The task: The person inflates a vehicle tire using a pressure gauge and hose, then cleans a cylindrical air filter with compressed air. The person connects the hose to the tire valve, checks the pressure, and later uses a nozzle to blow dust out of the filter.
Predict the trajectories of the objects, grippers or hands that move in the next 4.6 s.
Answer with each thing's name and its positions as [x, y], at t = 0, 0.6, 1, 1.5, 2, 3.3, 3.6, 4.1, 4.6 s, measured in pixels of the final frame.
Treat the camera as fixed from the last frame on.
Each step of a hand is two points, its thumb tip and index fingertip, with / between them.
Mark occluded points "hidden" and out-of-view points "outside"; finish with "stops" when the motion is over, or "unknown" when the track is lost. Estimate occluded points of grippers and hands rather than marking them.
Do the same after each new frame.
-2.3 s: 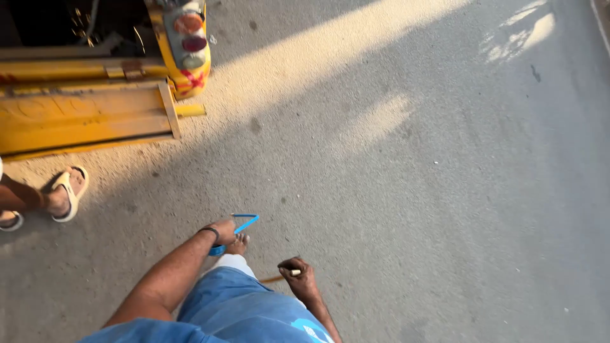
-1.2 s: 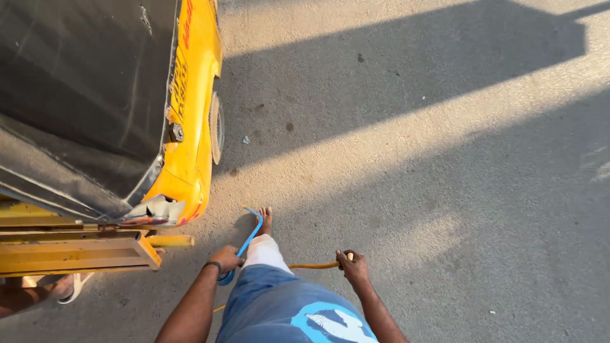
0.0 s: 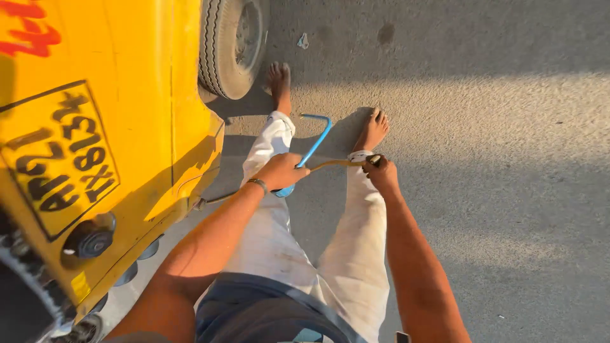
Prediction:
blue pressure gauge with hose: [303, 162] [356, 149] [357, 151] [362, 154] [364, 161] [344, 178] [339, 160] [322, 137] [324, 153]
yellow air hose: [334, 163] [330, 87] stops
left hand: [314, 170]/[300, 170] [318, 181]/[320, 183] [334, 172]/[334, 167] [330, 187]/[327, 184] [331, 196]/[328, 193] [338, 190]/[333, 190] [339, 191]/[335, 185] [335, 156]/[338, 162] [321, 156]/[327, 162]

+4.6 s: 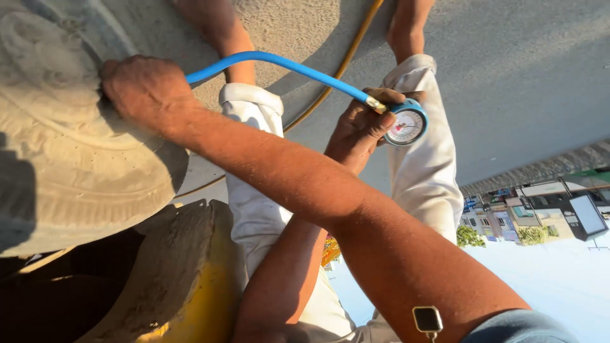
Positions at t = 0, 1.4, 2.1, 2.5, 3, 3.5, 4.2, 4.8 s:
blue pressure gauge with hose: [374, 105] [379, 31] [408, 98] [412, 96] [404, 93] [404, 92] stops
yellow air hose: [343, 67] [281, 67] [266, 66] [263, 64] [275, 59] [271, 60] [269, 62] [264, 65]
left hand: [378, 127]/[389, 120] [417, 132]/[419, 122] [417, 113]/[425, 113] [419, 109]/[432, 105] [412, 106]/[421, 101] [414, 105]/[422, 101] [409, 106]/[419, 102] [409, 103]/[425, 96]
right hand: [111, 90]/[121, 80] outside/[149, 9] [136, 66]/[137, 49] [133, 66]/[136, 51] [152, 67]/[154, 52] [147, 65]/[150, 50] [144, 67]/[146, 52] [131, 69]/[129, 48]

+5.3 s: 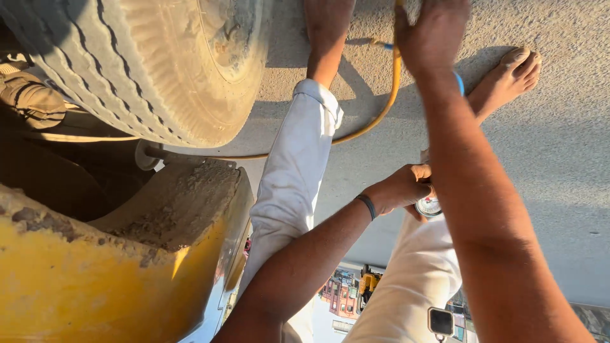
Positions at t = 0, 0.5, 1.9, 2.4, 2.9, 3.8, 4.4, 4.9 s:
blue pressure gauge with hose: [429, 200] [412, 100] [432, 153] [439, 146] [440, 146] [439, 146] [436, 136] [361, 33]
yellow air hose: [385, 66] [407, 55] stops
left hand: [447, 190]/[443, 189] [430, 170]/[433, 156] [446, 173]/[453, 166] [453, 162]/[459, 153] [445, 166]/[451, 157] [442, 165]/[449, 154] [440, 169]/[448, 163] [426, 155]/[428, 154]

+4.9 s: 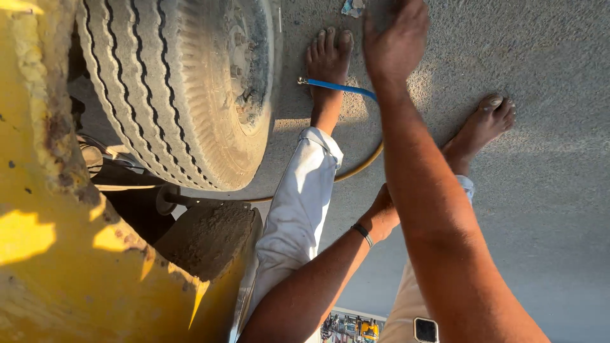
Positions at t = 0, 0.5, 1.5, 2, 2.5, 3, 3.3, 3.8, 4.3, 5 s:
blue pressure gauge with hose: [353, 90] [442, 111] outside outside outside [243, 337] [209, 317] [156, 303] [104, 281] outside
yellow air hose: [364, 165] [427, 166] [334, 253] [259, 288] [227, 297] [206, 257] [188, 249] [147, 231] [65, 194] [8, 164]
left hand: [420, 191]/[422, 189] [433, 185]/[422, 179] outside/[392, 336] outside outside outside [228, 325]/[228, 326] [173, 309]/[179, 310] [119, 290]/[123, 286] [5, 276]/[3, 273]

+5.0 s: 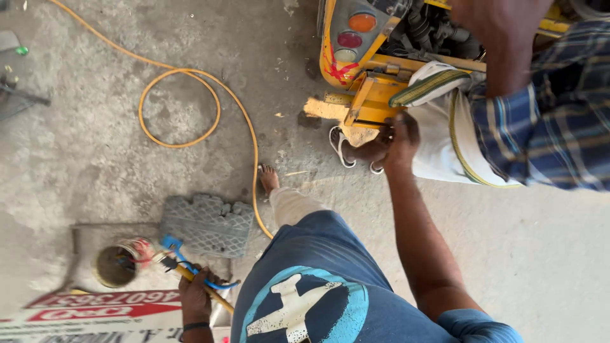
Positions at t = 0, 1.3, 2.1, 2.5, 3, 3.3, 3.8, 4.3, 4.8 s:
blue pressure gauge with hose: [177, 252] outside outside outside outside outside outside outside outside
yellow air hose: [254, 152] outside outside outside outside outside stops
left hand: [206, 267]/[202, 264] outside outside outside outside outside outside outside outside
right hand: [399, 118]/[395, 113] outside outside outside outside outside outside outside outside

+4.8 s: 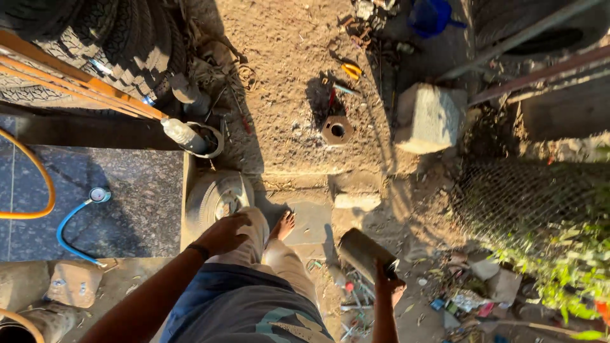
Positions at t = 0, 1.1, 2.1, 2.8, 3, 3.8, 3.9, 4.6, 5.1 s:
cylindrical mesh air filter: [367, 255] [314, 24] outside outside outside outside outside outside outside
left hand: [243, 236]/[246, 223] [288, 3]/[280, 26] outside outside outside outside outside outside outside
right hand: [371, 258]/[381, 269] [341, 43]/[344, 35] outside outside outside outside outside unknown

